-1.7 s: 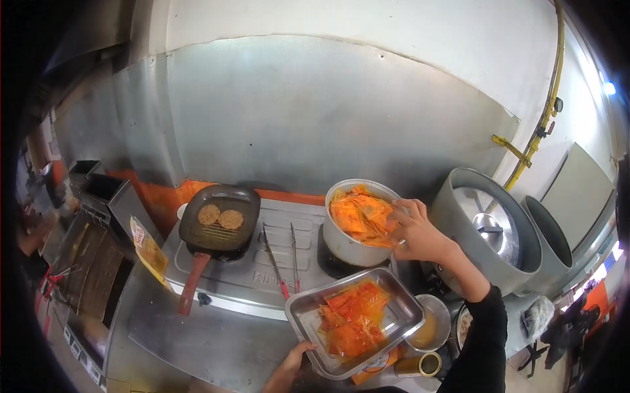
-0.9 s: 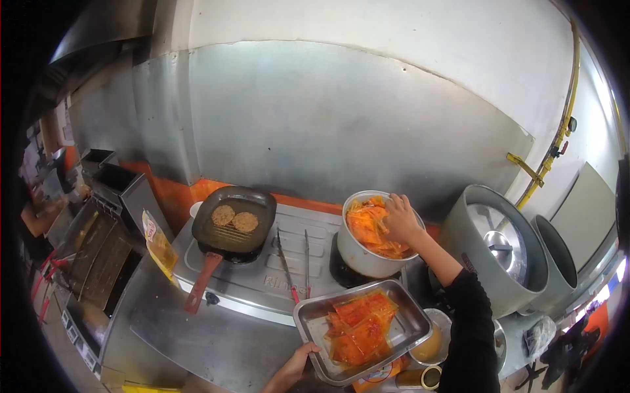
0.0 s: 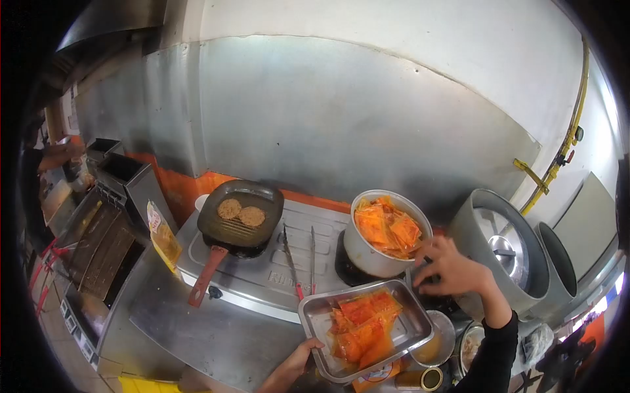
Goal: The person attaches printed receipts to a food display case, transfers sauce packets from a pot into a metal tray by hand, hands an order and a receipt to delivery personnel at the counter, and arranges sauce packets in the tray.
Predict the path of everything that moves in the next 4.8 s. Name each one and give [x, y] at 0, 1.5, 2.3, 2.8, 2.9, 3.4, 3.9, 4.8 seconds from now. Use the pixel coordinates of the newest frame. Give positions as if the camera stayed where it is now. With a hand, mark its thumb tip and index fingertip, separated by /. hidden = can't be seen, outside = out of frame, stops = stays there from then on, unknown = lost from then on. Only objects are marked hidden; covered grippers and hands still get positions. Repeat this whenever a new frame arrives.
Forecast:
right hand: [428, 281]/[429, 277] [433, 270]/[430, 267] [421, 223]/[422, 220] [420, 262]/[415, 258] [410, 242]/[407, 238] [416, 208]/[416, 207] [414, 218]/[416, 213] [448, 207]/[450, 206]

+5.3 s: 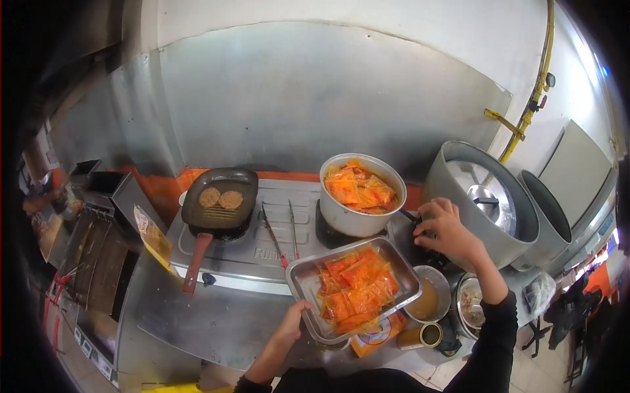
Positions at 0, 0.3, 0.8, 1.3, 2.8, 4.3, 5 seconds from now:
left hand: [309, 300]/[315, 302] [310, 301]/[318, 301] [306, 304]/[311, 308] [306, 304]/[312, 308] [306, 305]/[313, 309] [300, 310]/[308, 314] [303, 304]/[311, 309]
right hand: [420, 242]/[420, 235] [407, 189]/[406, 186] [361, 171]/[366, 166] [392, 152]/[392, 152] [385, 142]/[387, 143] [361, 159]/[362, 157] [359, 162]/[361, 159]

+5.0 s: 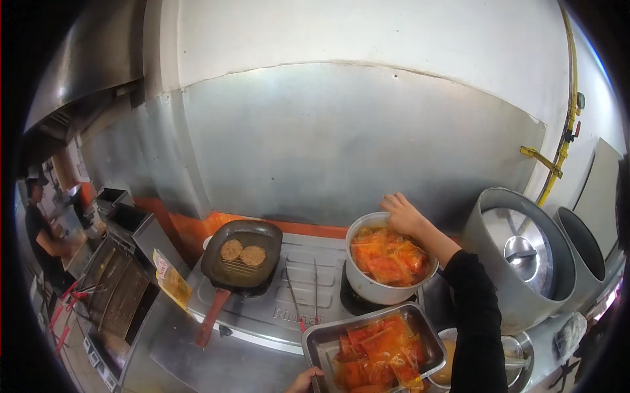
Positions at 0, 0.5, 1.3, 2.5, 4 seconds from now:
orange sauce packet: [392, 236] [397, 223] hidden hidden hidden
left hand: [318, 368]/[326, 372] [318, 368]/[325, 373] [326, 360]/[336, 357] unknown
right hand: [389, 220]/[391, 217] [404, 210]/[405, 208] [432, 331]/[441, 315] unknown

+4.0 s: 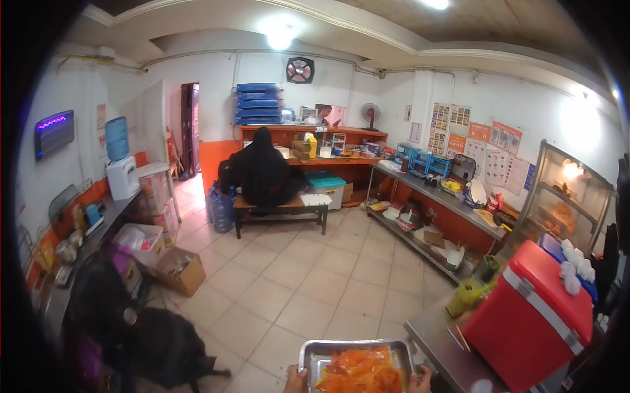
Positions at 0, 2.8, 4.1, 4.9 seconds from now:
left hand: [300, 368]/[299, 365] [344, 157]/[342, 157] [338, 158]/[336, 157] [338, 158]/[336, 158]
right hand: [413, 375]/[418, 370] [389, 150]/[391, 150] [368, 158]/[371, 160] [366, 152]/[366, 151]

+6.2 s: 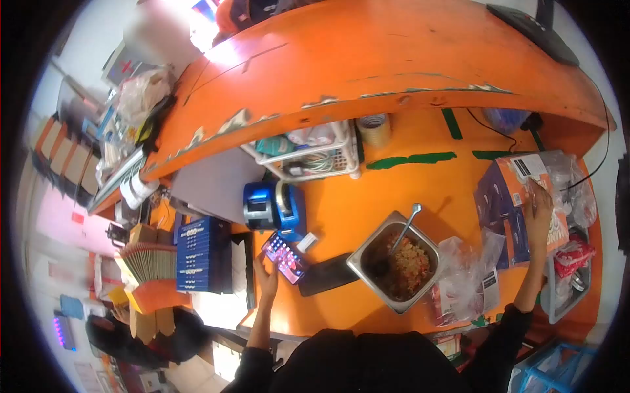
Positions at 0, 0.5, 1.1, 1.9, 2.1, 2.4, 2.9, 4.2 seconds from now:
white printed receipt: [307, 242] [307, 242] [308, 267] [221, 268] [213, 260] [248, 272] hidden hidden
white printed receipt: [131, 194] [131, 194] [131, 194] [131, 194] [131, 194] [131, 191] [146, 261] [231, 53]
left hand: [276, 259]/[266, 250] [315, 242]/[311, 231] [288, 260]/[294, 259] [197, 261]/[195, 253] [178, 247]/[167, 240] [130, 210]/[122, 204] [144, 273]/[128, 246] [275, 269]/[267, 254]
right hand: [531, 193]/[532, 178] [483, 250]/[494, 229] [315, 289]/[324, 265] [228, 280]/[229, 256] [227, 274]/[224, 262] [246, 276]/[246, 264] [136, 254]/[135, 227] [229, 47]/[241, 32]

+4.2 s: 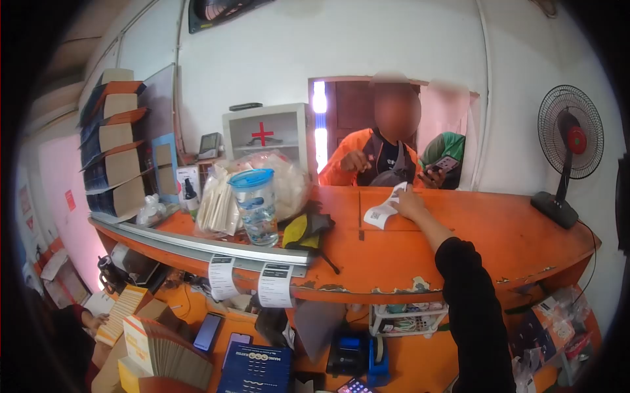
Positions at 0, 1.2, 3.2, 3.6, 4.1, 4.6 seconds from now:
white printed receipt: [385, 207] [399, 204] hidden hidden hidden hidden
right hand: [389, 202]/[397, 193] [445, 389]/[445, 384] unknown

